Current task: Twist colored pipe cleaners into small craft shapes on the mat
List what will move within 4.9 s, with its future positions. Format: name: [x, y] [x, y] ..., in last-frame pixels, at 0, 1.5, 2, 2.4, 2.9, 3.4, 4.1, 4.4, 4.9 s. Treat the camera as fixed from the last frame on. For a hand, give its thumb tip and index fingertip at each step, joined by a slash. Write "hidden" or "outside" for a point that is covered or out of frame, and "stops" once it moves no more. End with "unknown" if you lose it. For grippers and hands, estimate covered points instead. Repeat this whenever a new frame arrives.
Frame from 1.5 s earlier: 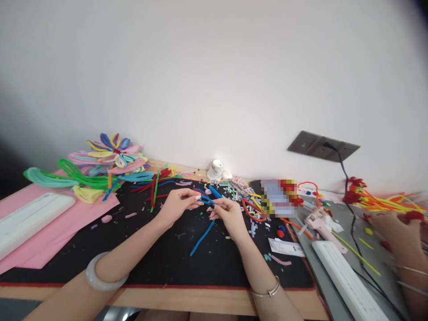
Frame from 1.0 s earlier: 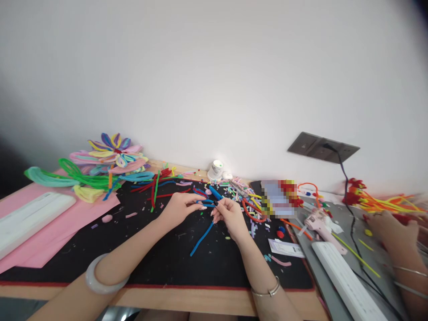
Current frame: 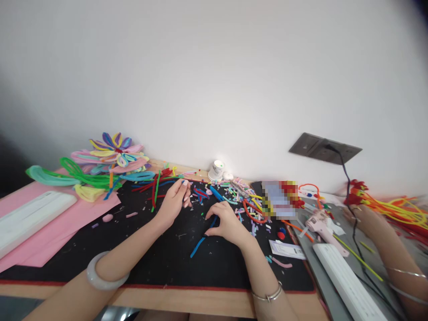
blue pipe cleaner: [187, 185] [203, 199] [203, 199] [202, 199] [207, 207] [210, 219] [215, 204] stops
blue pipe cleaner: [202, 240] [206, 202] [206, 203] [208, 204] [214, 213] [213, 221] [216, 206] [212, 206] hidden
left hand: [190, 182]/[191, 190] [205, 203]/[204, 211] [206, 205]/[206, 213] [203, 199]/[200, 210] [205, 217]/[201, 221] [207, 225]/[202, 230] [206, 209]/[205, 216] [207, 207]/[203, 211] [203, 203]/[202, 210]
right hand: [205, 233]/[208, 220] [214, 209]/[213, 208] [213, 212]/[211, 207] [217, 208]/[216, 204] [217, 206]/[217, 205] [213, 211]/[210, 209] [227, 198]/[231, 203] [226, 198]/[229, 203] [223, 201]/[222, 198]

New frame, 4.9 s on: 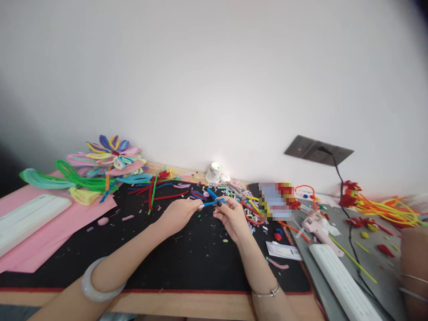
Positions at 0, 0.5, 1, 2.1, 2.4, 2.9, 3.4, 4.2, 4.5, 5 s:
blue pipe cleaner: [210, 203] [210, 203] [212, 207] [210, 210] [210, 210] [210, 208] [210, 211] [206, 216] stops
left hand: [201, 205]/[200, 212] [203, 204]/[199, 217] [205, 208]/[201, 220] [206, 215]/[204, 221] [207, 216]/[205, 221] [207, 217]/[203, 222] [208, 215]/[204, 220] [210, 213]/[206, 215] stops
right hand: [219, 203]/[219, 200] [215, 208]/[217, 207] [215, 209]/[216, 207] [213, 209]/[212, 212] [212, 209]/[212, 212] [210, 211]/[214, 217] [213, 206]/[213, 210] [218, 208]/[216, 204] [217, 209]/[220, 207] [211, 214]/[213, 211]

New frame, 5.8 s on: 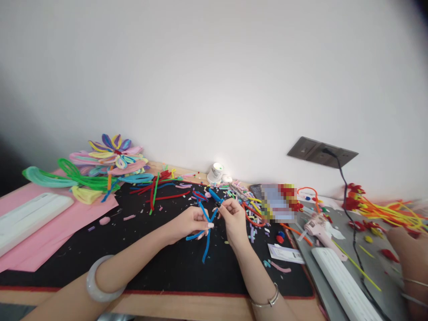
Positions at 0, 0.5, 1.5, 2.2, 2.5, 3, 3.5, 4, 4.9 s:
blue pipe cleaner: [209, 224] [206, 214] [208, 220] [207, 206] [207, 209] [205, 205] [206, 206] [206, 204] [211, 217]
left hand: [215, 225]/[208, 225] [209, 210]/[209, 210] [210, 218]/[208, 220] [206, 206]/[202, 211] [206, 208]/[202, 212] [203, 199]/[198, 205] [203, 200]/[199, 205] [203, 200]/[198, 207] [211, 213]/[205, 218]
right hand: [219, 208]/[221, 207] [212, 212]/[213, 203] [220, 203]/[218, 205] [211, 218]/[206, 219] [213, 214]/[209, 216] [226, 200]/[224, 201] [214, 208]/[213, 213] [226, 200]/[226, 208] [216, 207]/[219, 208]

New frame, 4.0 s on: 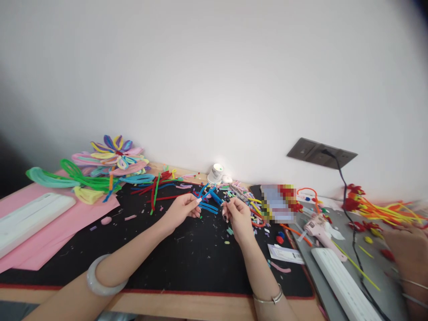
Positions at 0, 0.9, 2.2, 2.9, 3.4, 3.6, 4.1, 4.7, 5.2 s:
blue pipe cleaner: [206, 204] [211, 217] [211, 217] [209, 231] [208, 235] [208, 232] [208, 236] stops
left hand: [204, 200]/[199, 207] [212, 213]/[205, 219] [212, 216]/[205, 221] [209, 230]/[202, 233] [209, 235]/[200, 235] [208, 233]/[200, 234] [208, 236]/[201, 238] [209, 238]/[202, 241] [208, 239]/[203, 242]
right hand: [226, 200]/[226, 208] [216, 208]/[219, 209] [218, 207]/[216, 205] [222, 219]/[216, 215] [226, 215]/[228, 217] [231, 207]/[229, 208] [222, 215]/[222, 215] [222, 216]/[221, 218] [221, 212]/[219, 216]

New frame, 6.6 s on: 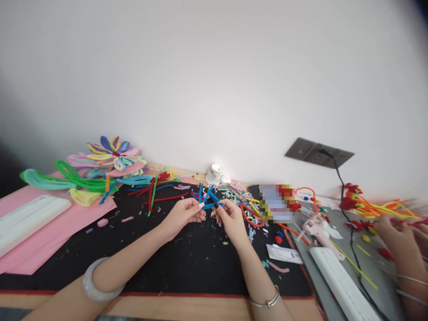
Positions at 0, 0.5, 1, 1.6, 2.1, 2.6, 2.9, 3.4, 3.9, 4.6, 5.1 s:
blue pipe cleaner: [207, 203] [207, 210] [208, 219] [211, 213] [211, 207] [211, 208] [210, 212] [210, 211] [208, 210] [208, 214] [208, 223]
left hand: [206, 205]/[201, 210] [208, 215]/[203, 222] [211, 229]/[201, 240] [208, 217]/[202, 223] [205, 208]/[205, 209] [206, 207]/[204, 208] [206, 215]/[205, 217] [207, 217]/[205, 220] [209, 218]/[206, 223] [209, 225]/[201, 232] [208, 233]/[200, 239]
right hand: [217, 205]/[216, 209] [214, 208]/[213, 210] [209, 217]/[213, 225] [217, 206]/[218, 209] [219, 203]/[219, 208] [219, 204]/[221, 210] [217, 206]/[219, 211] [216, 206]/[215, 207] [213, 209]/[215, 216] [211, 211]/[216, 218] [209, 215]/[209, 215]

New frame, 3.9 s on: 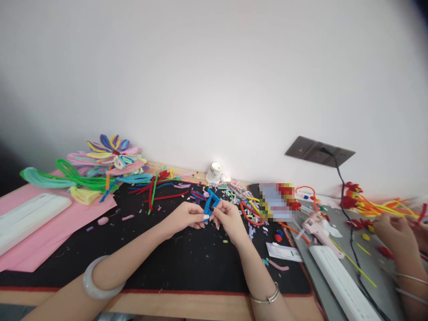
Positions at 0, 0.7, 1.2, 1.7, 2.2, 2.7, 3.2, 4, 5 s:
blue pipe cleaner: [208, 209] [208, 212] [208, 222] [206, 225] [206, 223] [207, 224] [205, 227] [206, 221] [204, 215]
left hand: [209, 216]/[206, 221] [208, 223]/[201, 230] [208, 231]/[199, 237] [210, 222]/[206, 228] [210, 219]/[203, 225] [211, 222]/[204, 228] [211, 232]/[203, 240] [209, 223]/[203, 237] [201, 216]/[196, 224]
right hand: [213, 208]/[215, 214] [211, 210]/[216, 216] [209, 214]/[209, 214] [209, 211]/[214, 217] [209, 212]/[213, 216] [210, 212]/[212, 215] [208, 217]/[208, 218] [209, 213]/[213, 218] [207, 211]/[212, 222]

